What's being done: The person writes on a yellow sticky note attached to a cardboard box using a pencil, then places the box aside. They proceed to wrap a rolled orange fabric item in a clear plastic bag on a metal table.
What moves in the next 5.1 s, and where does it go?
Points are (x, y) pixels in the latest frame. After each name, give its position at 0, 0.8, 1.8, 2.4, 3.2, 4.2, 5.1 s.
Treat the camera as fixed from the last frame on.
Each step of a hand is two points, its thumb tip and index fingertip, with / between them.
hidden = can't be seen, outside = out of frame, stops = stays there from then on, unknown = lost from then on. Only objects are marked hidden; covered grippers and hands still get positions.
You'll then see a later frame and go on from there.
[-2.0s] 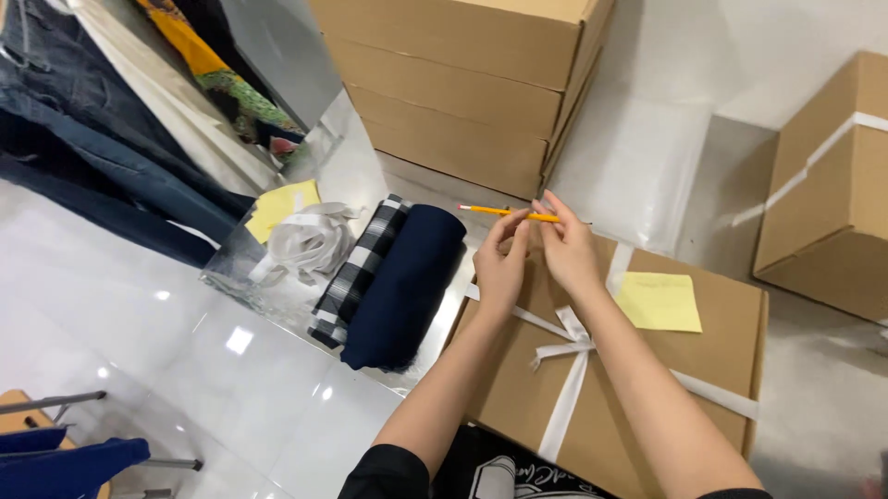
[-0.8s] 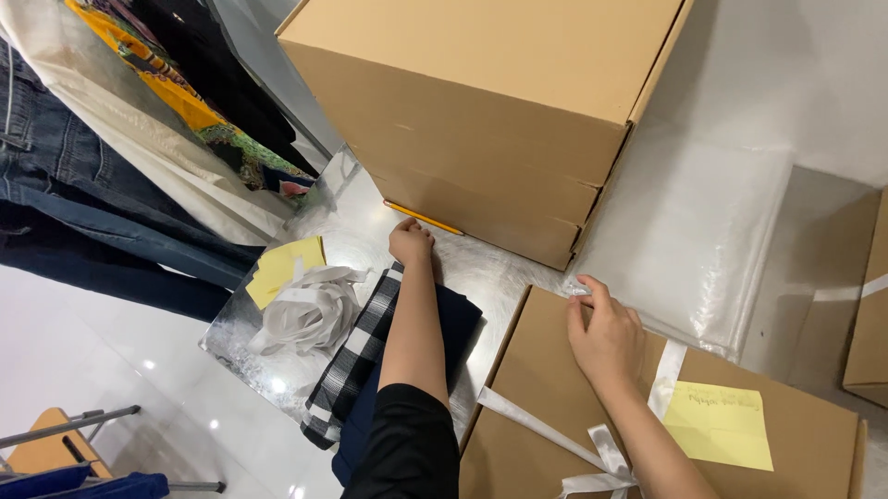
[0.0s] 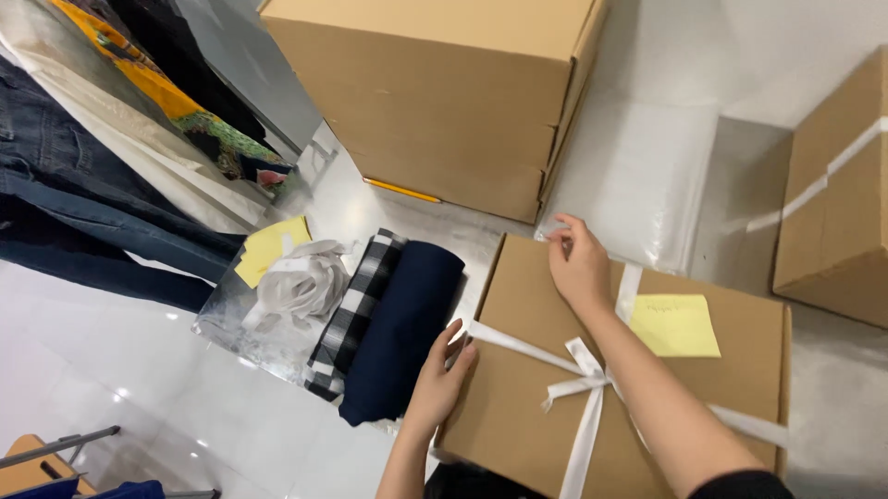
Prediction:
ribbon-tied cardboard box with sticky note: (605, 377) (594, 354) (679, 300) outside outside outside outside
left hand: (471, 348)/(462, 322) (472, 357)/(460, 347) (503, 351)/(509, 305) (850, 226)/(799, 155) outside (566, 331)/(583, 312) (523, 308)/(525, 281)
right hand: (558, 241)/(555, 219) outside/(751, 496) outside outside outside (761, 441)/(773, 419) (663, 247)/(674, 246)

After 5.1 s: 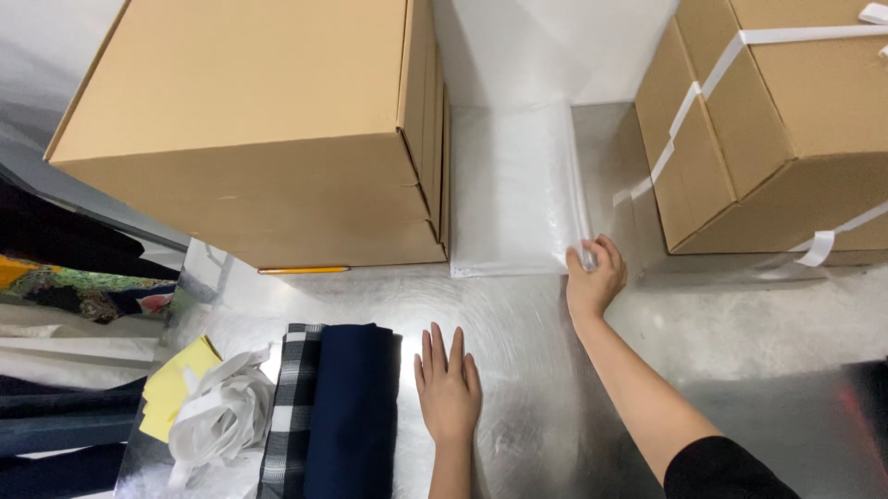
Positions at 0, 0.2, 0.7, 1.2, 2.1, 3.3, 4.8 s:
clear plastic bag: (513, 190) (516, 190) (515, 197) (577, 444) outside (576, 362) (580, 376)
left hand: (467, 358)/(459, 329) (467, 357)/(460, 329) (486, 369)/(463, 335) (487, 473)/(495, 425) outside (497, 219)/(521, 217) outside/(508, 460)
right hand: (571, 250)/(580, 245) (562, 251)/(573, 251) (554, 259)/(571, 288) outside outside (704, 491)/(702, 487) outside

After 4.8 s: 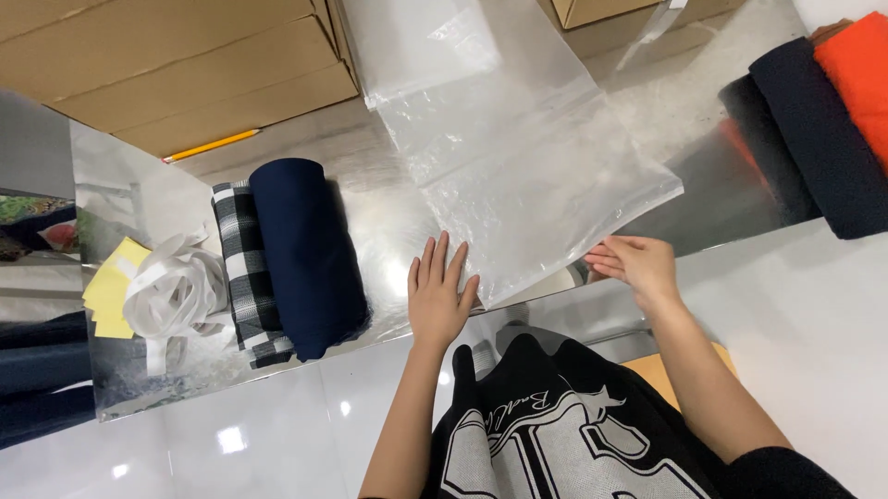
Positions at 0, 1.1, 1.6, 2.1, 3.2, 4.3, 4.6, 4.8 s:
clear plastic bag: (506, 146) (520, 159) (523, 160) (526, 150) (520, 178) (549, 186) (576, 160) (580, 155)
rolled orange fabric: (860, 76) (860, 76) (860, 76) (860, 76) (860, 76) (860, 76) (860, 76) (884, 107)
left hand: (477, 277)/(464, 244) (472, 285)/(476, 258) (482, 277)/(466, 258) (508, 261)/(508, 236) (518, 243)/(517, 201) (565, 275)/(573, 228) (573, 230)/(597, 191) (581, 194)/(592, 166)
right hand: (606, 237)/(603, 239) (528, 289)/(528, 286) (618, 220)/(615, 221) (657, 215)/(654, 206) (494, 167)/(485, 119) (820, 205)/(800, 186) outside (857, 92)/(881, 106)

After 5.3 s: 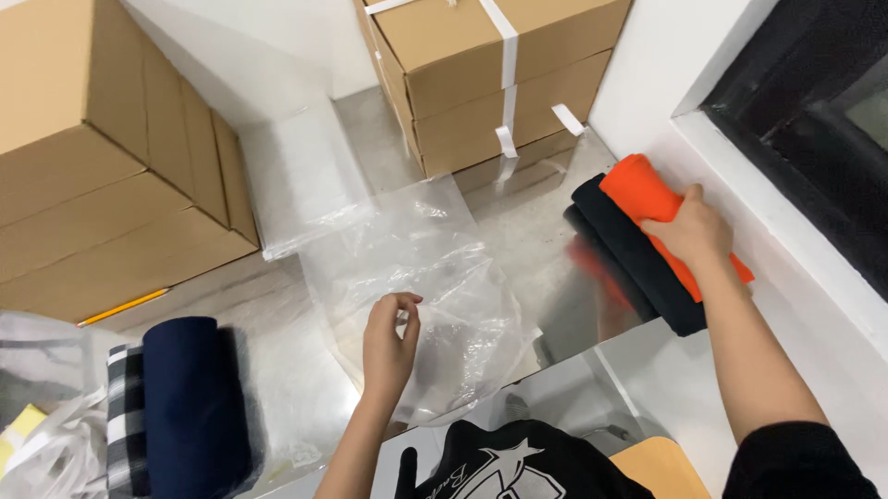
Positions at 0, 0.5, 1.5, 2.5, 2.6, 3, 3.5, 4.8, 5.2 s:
clear plastic bag: (416, 294) (406, 310) (393, 331) (410, 344) (406, 348) (398, 354) (397, 342) (412, 350) (410, 347)
rolled orange fabric: (673, 226) (546, 312) (447, 319) (405, 309) (398, 313) (389, 318) (373, 269) (373, 252) (373, 252)
left hand: (412, 315)/(414, 318) (402, 373)/(416, 369) (360, 478)/(382, 451) outside/(295, 453) (309, 465)/(286, 435) (347, 438)/(326, 416) (358, 448)/(361, 448) (342, 403)/(345, 409) (339, 403)/(342, 406)
right hand: (643, 223)/(684, 204) (537, 293)/(539, 262) (448, 299)/(454, 295) (443, 330)/(487, 298) (436, 333)/(470, 300) (386, 370)/(376, 331) (374, 318)/(362, 283) (469, 361)/(487, 328) (512, 444)/(508, 409)

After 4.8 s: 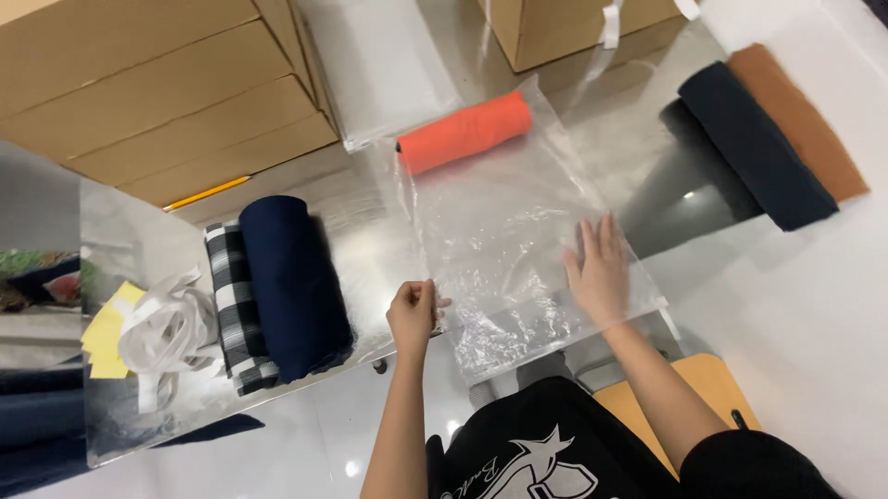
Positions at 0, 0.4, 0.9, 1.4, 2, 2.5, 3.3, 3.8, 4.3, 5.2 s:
clear plastic bag: (513, 233) (510, 231) (506, 221) (492, 204) (503, 197) (502, 207) (498, 211) (506, 240) (496, 224) (497, 216)
left hand: (437, 284)/(438, 291) (433, 286)/(434, 290) (428, 295)/(428, 302) (441, 180)/(408, 161) (465, 169)/(414, 151) (452, 188)/(402, 175) (429, 269)/(424, 271) (460, 352)/(454, 354) (430, 294)/(422, 284) (469, 206)/(454, 183)
right hand: (565, 250)/(584, 219) (602, 331)/(600, 298) (635, 279)/(622, 263) (552, 168)/(543, 145) (499, 151)/(498, 112) (510, 170)/(509, 126) (583, 211)/(600, 188) (632, 289)/(632, 286) (598, 246)/(596, 235) (485, 195)/(478, 177)

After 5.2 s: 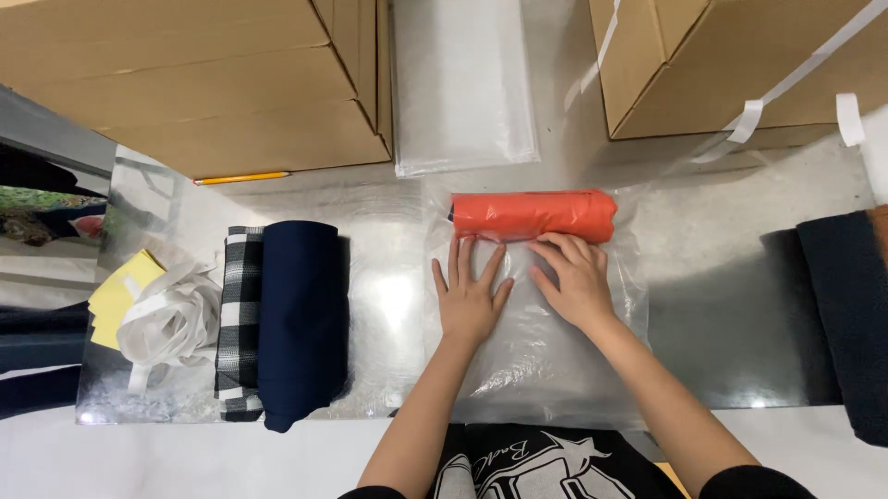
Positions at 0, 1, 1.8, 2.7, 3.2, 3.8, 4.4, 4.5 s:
clear plastic bag: (538, 305) (534, 303) (536, 302) (540, 306) (535, 322) (530, 329) (540, 327) (538, 327)
left hand: (511, 281)/(502, 248) (476, 276)/(459, 243) (516, 286)/(497, 244) (511, 294)/(494, 251) (450, 412)/(429, 375) (451, 436)/(449, 430) (444, 448)/(443, 439) (442, 448)/(443, 440)
right hand: (532, 271)/(530, 248) (534, 289)/(540, 248) (549, 289)/(556, 250) (479, 374)/(503, 323) (478, 388)/(502, 337) (483, 427)/(490, 383) (590, 443)/(668, 431) (611, 429)/(612, 416)

